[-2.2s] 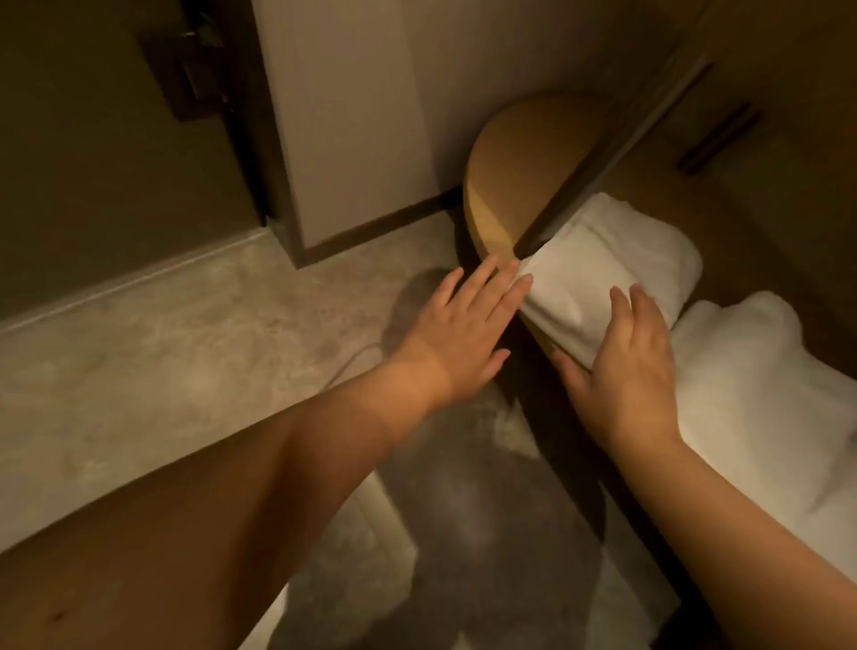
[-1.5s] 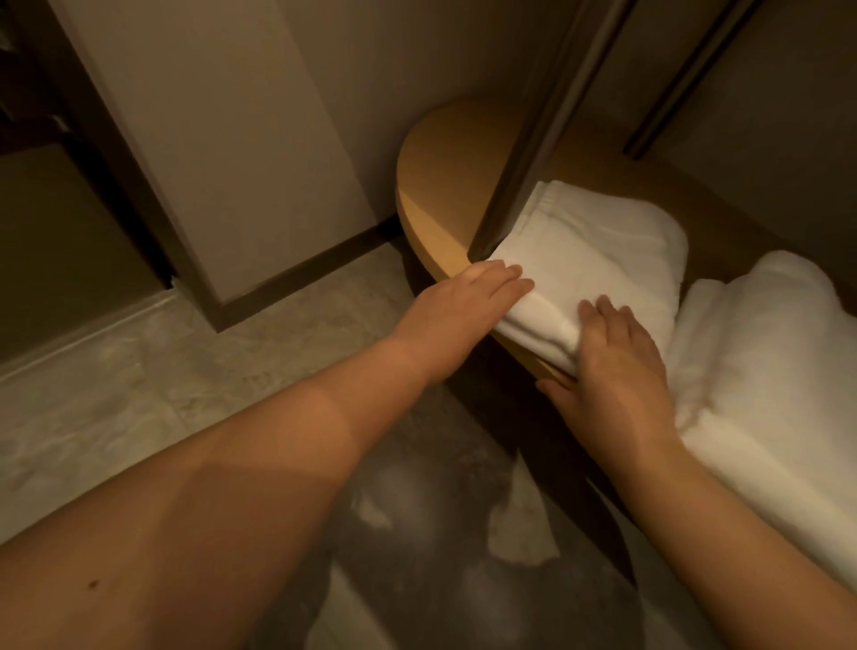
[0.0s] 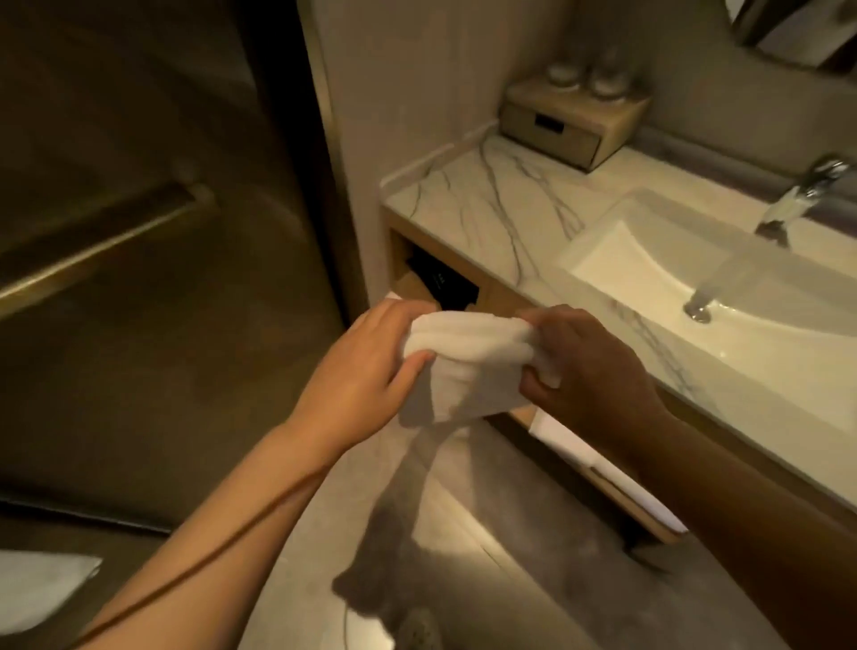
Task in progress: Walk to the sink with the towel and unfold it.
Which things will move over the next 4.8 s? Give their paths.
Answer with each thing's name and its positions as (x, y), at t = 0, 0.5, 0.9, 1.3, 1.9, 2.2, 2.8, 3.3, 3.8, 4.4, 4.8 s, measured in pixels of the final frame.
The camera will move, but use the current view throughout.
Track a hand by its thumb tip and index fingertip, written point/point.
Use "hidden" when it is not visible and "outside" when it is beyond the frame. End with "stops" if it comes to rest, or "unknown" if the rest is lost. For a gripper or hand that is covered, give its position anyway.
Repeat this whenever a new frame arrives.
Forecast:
white towel: (466, 362) (795, 470) outside outside outside outside outside hidden hidden hidden hidden
left hand: (434, 348)/(435, 310) outside unknown
right hand: (512, 373)/(519, 324) outside outside outside outside outside outside unknown

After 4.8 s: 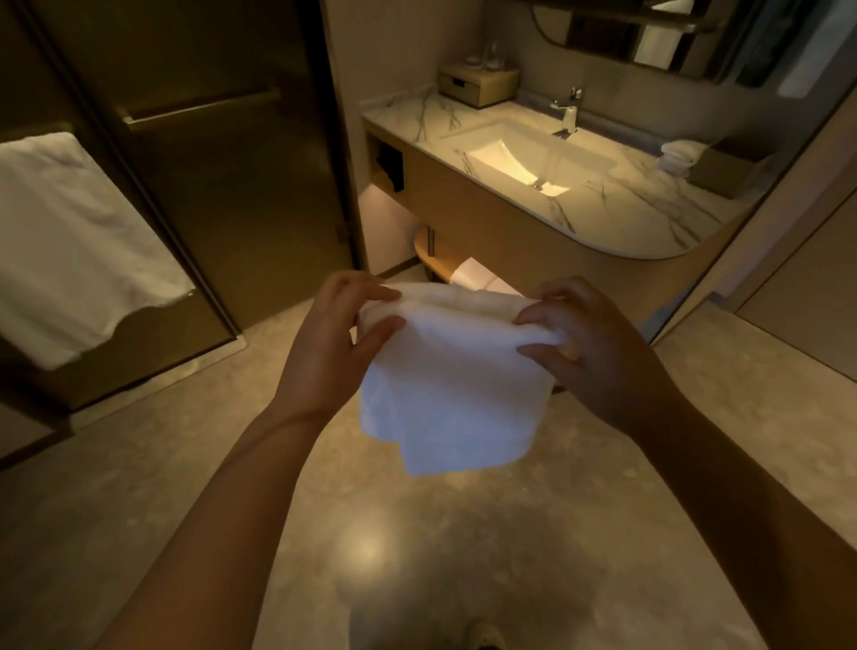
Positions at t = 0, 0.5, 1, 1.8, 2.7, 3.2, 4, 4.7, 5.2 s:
white towel: (455, 375) (334, 436) (340, 411) (294, 395) (306, 408) (286, 407) (317, 383) (280, 435) (281, 425)
left hand: (400, 314)/(400, 295) (260, 323)/(264, 306) (259, 286)/(250, 259) (250, 315)/(242, 291) (279, 350)/(274, 316) (285, 339)/(292, 316) (255, 324)/(248, 314) (250, 313)/(245, 293) (249, 316)/(247, 310)
right hand: (521, 345)/(518, 323) (387, 376)/(391, 356) (382, 354)/(390, 327) (319, 304)/(325, 291) (343, 281)/(341, 259) (333, 336)/(325, 301) (371, 300)/(362, 279) (311, 336)/(312, 337) (307, 300)/(308, 291)

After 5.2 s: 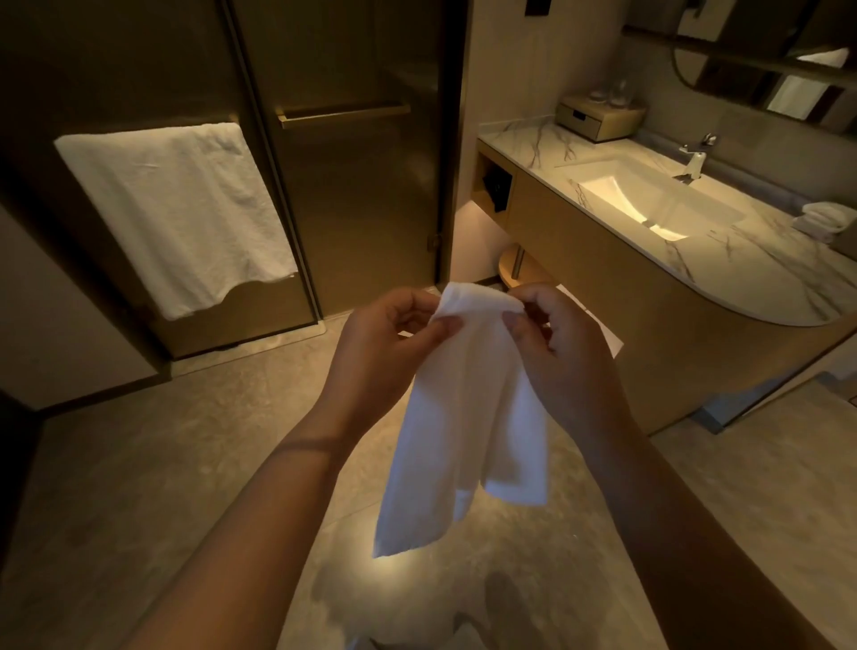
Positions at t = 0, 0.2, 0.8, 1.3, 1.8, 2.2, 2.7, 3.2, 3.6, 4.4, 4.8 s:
white towel: (463, 415) (459, 428) (476, 430) (453, 426) (462, 432) (481, 421) (453, 421) (477, 432) (431, 448) (446, 452) (429, 439)
left hand: (455, 313)/(460, 307) (478, 319)/(483, 317) (472, 339)/(478, 339) (470, 339)/(473, 331) (474, 328)/(468, 333) (459, 351)/(445, 358) (468, 341)/(457, 337) (460, 349)/(449, 353) (459, 351)/(454, 347) (456, 370)/(446, 359) (435, 363)/(432, 338)
right hand: (504, 308)/(500, 300) (496, 300)/(487, 294) (505, 316)/(504, 274) (505, 319)/(501, 315) (512, 325)/(505, 310) (554, 299)/(544, 291) (514, 323)/(505, 318) (525, 324)/(520, 294) (465, 361)/(458, 344) (463, 357)/(453, 324) (478, 341)/(470, 336)

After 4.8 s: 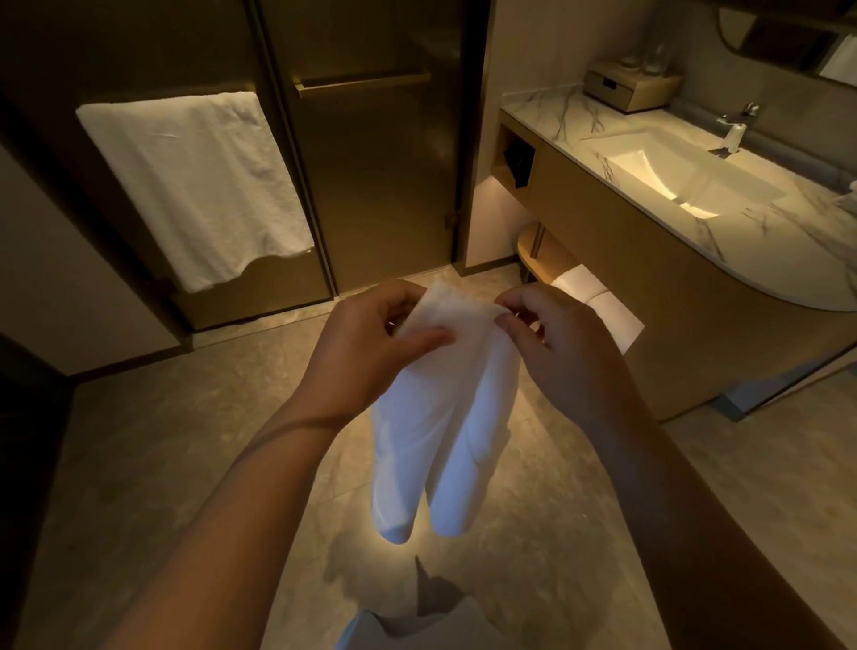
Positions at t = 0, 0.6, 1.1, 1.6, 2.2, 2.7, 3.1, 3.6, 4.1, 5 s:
white towel: (445, 409) (454, 417) (457, 451) (472, 434) (459, 421) (473, 423) (497, 432) (507, 427) (468, 349) (457, 256)
left hand: (453, 332)/(450, 307) (467, 315)/(462, 303) (466, 342)/(491, 323) (482, 336)/(469, 309) (394, 325)/(401, 322) (342, 337)/(348, 335) (357, 337)/(363, 335) (395, 336)/(397, 331) (387, 279)/(388, 275) (396, 224)/(397, 222)
right hand: (498, 312)/(489, 307) (485, 303)/(483, 303) (476, 308)/(476, 288) (492, 305)/(482, 289) (550, 309)/(544, 305) (613, 343)/(607, 332) (632, 349)/(626, 345) (609, 345)/(607, 338) (548, 283)/(546, 277) (511, 221)/(508, 223)

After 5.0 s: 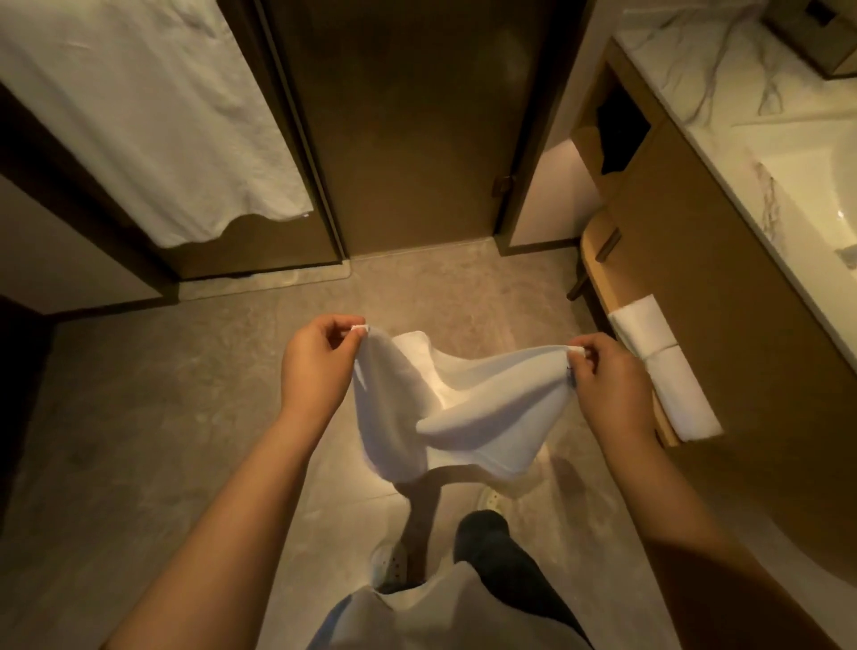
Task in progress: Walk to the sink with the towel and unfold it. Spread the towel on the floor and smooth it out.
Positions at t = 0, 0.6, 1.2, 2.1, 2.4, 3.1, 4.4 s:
white towel: (458, 407) (492, 273) (441, 204) (440, 178) (432, 232) (429, 299) (431, 299)
left hand: (360, 326)/(365, 319) (402, 235)/(405, 232) (364, 166)/(365, 168) (373, 155)/(374, 154) (384, 225)/(385, 223) (395, 302)/(398, 301) (398, 302)/(389, 294)
right hand: (573, 348)/(567, 345) (577, 233)/(570, 232) (520, 163)/(514, 163) (492, 142)/(488, 145) (475, 212)/(472, 213) (456, 291)/(452, 293) (456, 297)/(458, 291)

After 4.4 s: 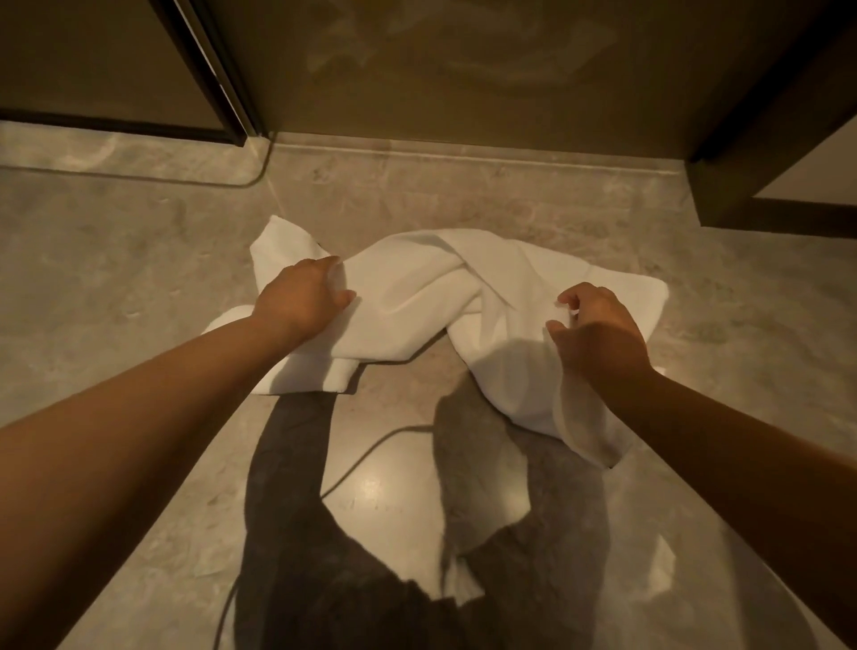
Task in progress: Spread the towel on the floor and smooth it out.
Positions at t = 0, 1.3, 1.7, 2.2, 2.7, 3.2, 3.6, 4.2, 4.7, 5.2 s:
white towel: (462, 308) (458, 366) (453, 387) (459, 373) (452, 388) (447, 425) (455, 428) (471, 427) (466, 440) (469, 439)
left hand: (353, 291)/(336, 259) (303, 440)/(283, 436) (296, 483)/(288, 471) (381, 429)/(400, 375) (354, 443)/(388, 408) (344, 534)/(373, 480) (454, 443)/(472, 373) (488, 447)/(500, 384) (483, 468)/(500, 400) (469, 478)/(494, 390)
right hand: (550, 319)/(560, 302) (587, 451)/(569, 443) (592, 481)/(564, 477) (529, 445)/(528, 382) (559, 417)/(543, 410) (560, 477)/(546, 464) (573, 412)/(555, 389) (655, 388)/(643, 371) (740, 421)/(730, 421) (590, 406)/(609, 372)

